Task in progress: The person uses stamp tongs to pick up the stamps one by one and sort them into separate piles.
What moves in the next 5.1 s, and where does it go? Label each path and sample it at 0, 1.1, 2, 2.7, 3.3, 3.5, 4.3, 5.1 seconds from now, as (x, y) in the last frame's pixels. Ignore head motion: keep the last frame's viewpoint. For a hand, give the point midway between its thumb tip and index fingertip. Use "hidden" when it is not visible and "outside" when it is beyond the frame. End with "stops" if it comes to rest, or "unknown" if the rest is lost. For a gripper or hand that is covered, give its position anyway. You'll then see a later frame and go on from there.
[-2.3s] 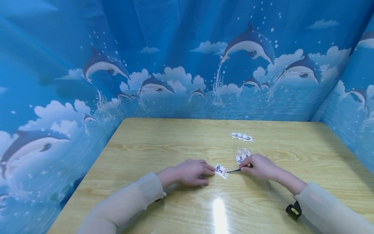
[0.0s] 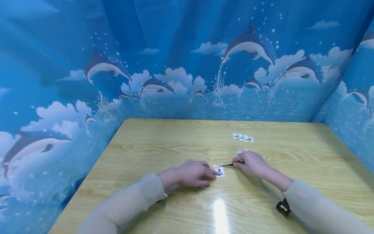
metal stamp tongs: (231, 164) (260, 156) (263, 159) (265, 159) (248, 156) (236, 156) (215, 158) (210, 160)
white illustrated postage stamp: (219, 170) (244, 159) (249, 165) stops
left hand: (213, 182) (193, 172) unknown
right hand: (233, 165) (262, 157) (265, 160) (267, 160) (248, 157) (237, 156) (215, 158) (211, 160)

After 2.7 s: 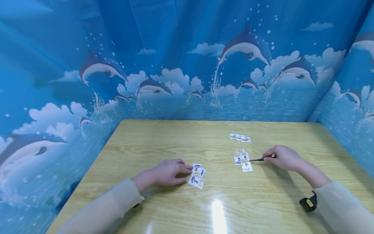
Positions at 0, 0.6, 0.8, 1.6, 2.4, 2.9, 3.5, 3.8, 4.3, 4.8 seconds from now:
metal stamp tongs: (262, 159) (245, 157) (233, 156) (212, 158) (207, 160) (209, 159) (223, 156) (225, 158) (226, 159) (230, 164)
white illustrated postage stamp: (196, 170) (196, 170) (196, 170) (196, 170) (197, 170) (198, 169) (210, 163) (212, 163) (213, 164) (214, 166)
left hand: (190, 177) (190, 177) (190, 177) (190, 177) (190, 177) (190, 177) (190, 177) (193, 173) (206, 175) (206, 173)
right hand: (264, 160) (245, 157) (234, 156) (212, 159) (208, 161) (211, 158) (224, 156) (227, 158) (227, 159) (231, 165)

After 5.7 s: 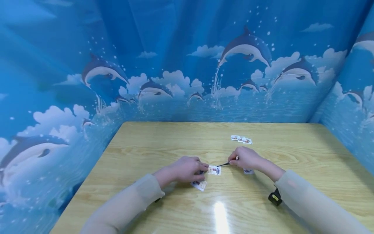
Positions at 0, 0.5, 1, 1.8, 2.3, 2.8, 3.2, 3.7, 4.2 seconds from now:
metal stamp tongs: (227, 163) (228, 168) (225, 166) (228, 168) (227, 168) (239, 159) (260, 157) (274, 163) (269, 164)
white illustrated postage stamp: (214, 170) (214, 173) (215, 172) (215, 170) (215, 171) (227, 162) (245, 159) (258, 164) (255, 167)
left hand: (207, 174) (207, 174) (207, 173) (209, 176) (209, 176) (201, 175) (191, 177) stops
right hand: (229, 164) (229, 168) (226, 166) (229, 167) (228, 168) (241, 160) (262, 158) (275, 163) (270, 165)

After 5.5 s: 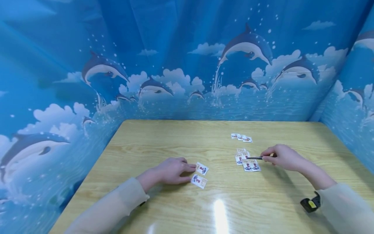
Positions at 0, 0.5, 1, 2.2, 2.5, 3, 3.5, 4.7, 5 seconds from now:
metal stamp tongs: (260, 158) (229, 163) (219, 170) (214, 166) (214, 168) (213, 165) (212, 164) (244, 155) (255, 162)
white illustrated postage stamp: (202, 168) (202, 168) (202, 168) (202, 168) (202, 169) (203, 168) (202, 166) (229, 155) (239, 164)
left hand: (194, 175) (194, 175) (194, 175) (195, 173) (198, 171) (198, 171) (197, 173) (192, 183) (192, 183)
right hand: (262, 159) (230, 164) (220, 171) (215, 167) (215, 169) (215, 165) (215, 164) (245, 156) (255, 163)

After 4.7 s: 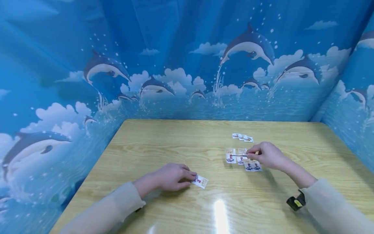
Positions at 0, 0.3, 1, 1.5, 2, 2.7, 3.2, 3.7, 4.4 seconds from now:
metal stamp tongs: (245, 155) (256, 162) (257, 163) (263, 161) (238, 171) (221, 181) (219, 182) (220, 179) (217, 180)
white illustrated postage stamp: (231, 155) (240, 164) (242, 165) (241, 164) (241, 164) (241, 164) (241, 164) hidden hidden
right hand: (246, 156) (257, 163) (258, 165) (265, 162) (239, 172) (223, 183) (220, 184) (221, 180) (217, 180)

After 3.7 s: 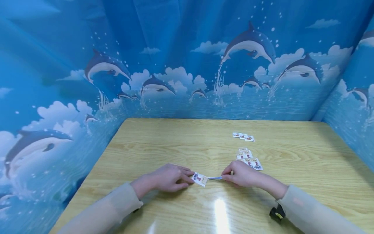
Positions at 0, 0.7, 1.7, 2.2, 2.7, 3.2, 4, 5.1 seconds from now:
metal stamp tongs: (220, 178) (217, 179) (214, 169) (214, 169) (216, 172) (213, 167) (213, 168) (228, 159)
white illustrated postage stamp: (200, 179) (200, 179) (200, 175) (200, 174) (200, 174) (200, 173) (200, 173) (214, 162)
left hand: (191, 185) (191, 185) (193, 179) (193, 180) (193, 180) (192, 182) (194, 179) (191, 166)
right hand: (221, 179) (217, 179) (215, 169) (215, 169) (217, 172) (214, 167) (214, 168) (230, 160)

